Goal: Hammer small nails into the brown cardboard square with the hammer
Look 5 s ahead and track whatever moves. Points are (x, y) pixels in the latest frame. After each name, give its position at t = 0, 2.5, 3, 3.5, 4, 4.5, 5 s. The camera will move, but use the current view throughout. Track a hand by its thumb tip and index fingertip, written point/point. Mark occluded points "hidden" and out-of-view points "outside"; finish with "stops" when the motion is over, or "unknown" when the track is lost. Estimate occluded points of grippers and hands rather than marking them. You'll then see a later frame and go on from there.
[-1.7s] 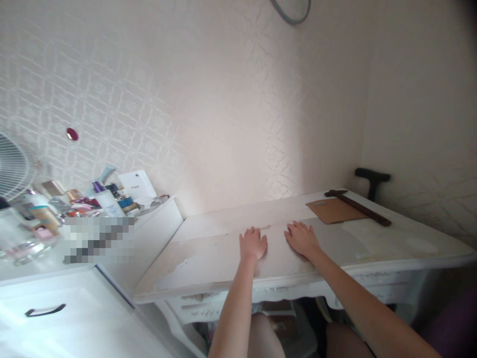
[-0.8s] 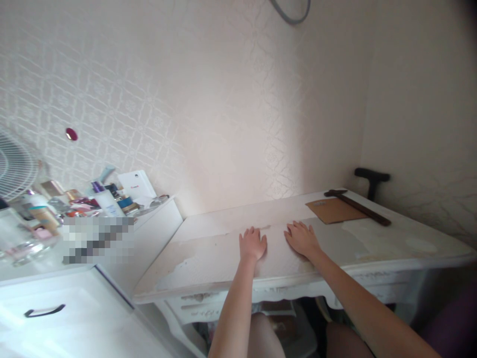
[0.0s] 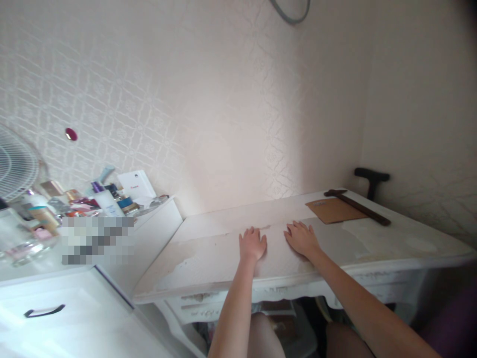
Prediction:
brown cardboard square: (335, 210) (335, 210) (330, 211) (279, 233) (277, 235) (259, 228) (260, 231)
right hand: (287, 232)/(288, 228) (318, 221)/(316, 214) (312, 224)/(313, 219) (260, 255)/(253, 240) (281, 255)/(273, 233) (261, 219)/(252, 213) (252, 228)/(254, 212)

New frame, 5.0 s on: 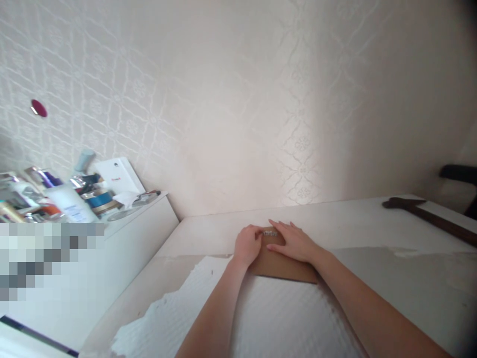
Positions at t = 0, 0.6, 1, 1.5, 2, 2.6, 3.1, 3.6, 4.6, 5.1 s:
small metal nail: hidden hidden hidden (256, 228) (251, 229) (224, 222) (234, 219) (234, 219) hidden hidden
left hand: (258, 236)/(265, 232) (256, 234)/(259, 234) (256, 234)/(259, 234) (253, 230)/(255, 230) (247, 230)/(250, 227) (220, 225)/(223, 223) (252, 225)/(256, 219) (258, 232)/(264, 230) (223, 225)/(226, 220) (264, 233)/(266, 231)

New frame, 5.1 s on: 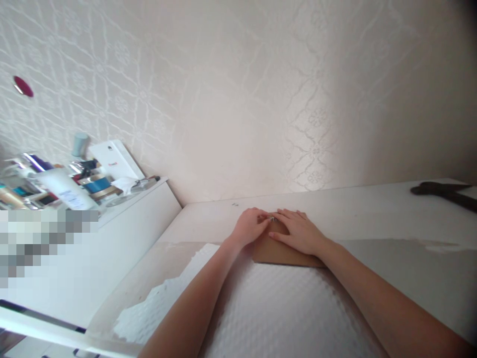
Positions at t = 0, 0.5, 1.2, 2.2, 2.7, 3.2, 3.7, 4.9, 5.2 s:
small metal nail: hidden (268, 216) (251, 207) hidden hidden hidden hidden hidden hidden
small metal nail: hidden hidden hidden hidden hidden (267, 213) (235, 206) (226, 211) hidden
small metal nail: hidden hidden hidden hidden hidden hidden hidden (273, 215) (255, 209)
left hand: (269, 220)/(271, 218) (267, 219)/(269, 220) (250, 209)/(252, 208) (271, 220)/(272, 218) (268, 219)/(271, 220) (266, 214)/(269, 216) (233, 211)/(236, 209) (270, 217)/(273, 218) (252, 210)/(254, 209)

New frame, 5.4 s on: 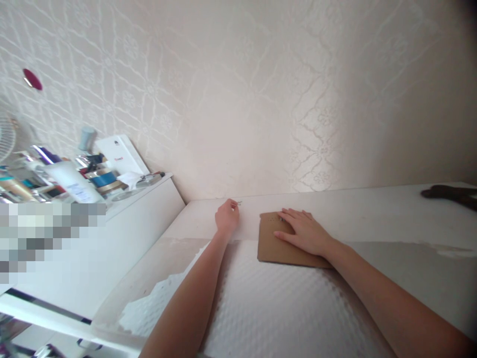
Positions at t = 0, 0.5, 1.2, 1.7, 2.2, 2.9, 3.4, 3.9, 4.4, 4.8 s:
small metal nail: hidden hidden hidden hidden (279, 215) (240, 206) hidden hidden hidden hidden
small metal nail: hidden hidden hidden hidden hidden hidden (282, 218) (281, 219) (264, 207) (234, 205)
left hand: (234, 208)/(238, 206) (261, 210)/(265, 210) (277, 217)/(280, 221) (278, 219)/(280, 221) (278, 218)/(279, 220) (240, 206)/(243, 206) (248, 207)/(250, 206) (279, 221)/(285, 223) (263, 207)/(262, 211) (230, 208)/(232, 207)

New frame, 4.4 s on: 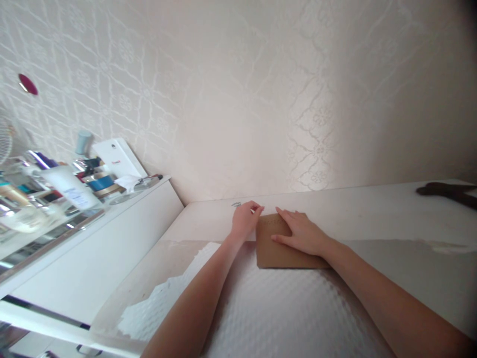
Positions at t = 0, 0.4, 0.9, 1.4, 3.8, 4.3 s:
brown cardboard square: (288, 244) (288, 244) (288, 244) (288, 244) (169, 244) (163, 246)
hammer with dark wooden handle: (465, 200) (465, 200) (465, 200) (465, 200) (464, 210) (250, 217)
small metal nail: (262, 208) (233, 206) (234, 207) (234, 207) hidden hidden
left hand: (261, 208)/(261, 211) (229, 209)/(231, 208) (230, 212)/(232, 208) (230, 212)/(232, 208) (195, 248)/(201, 239) (196, 249)/(197, 242)
right hand: (272, 236)/(274, 208) (272, 235)/(275, 209) (272, 236)/(274, 211) (272, 236)/(275, 211) (449, 216)/(453, 204) (264, 226)/(264, 215)

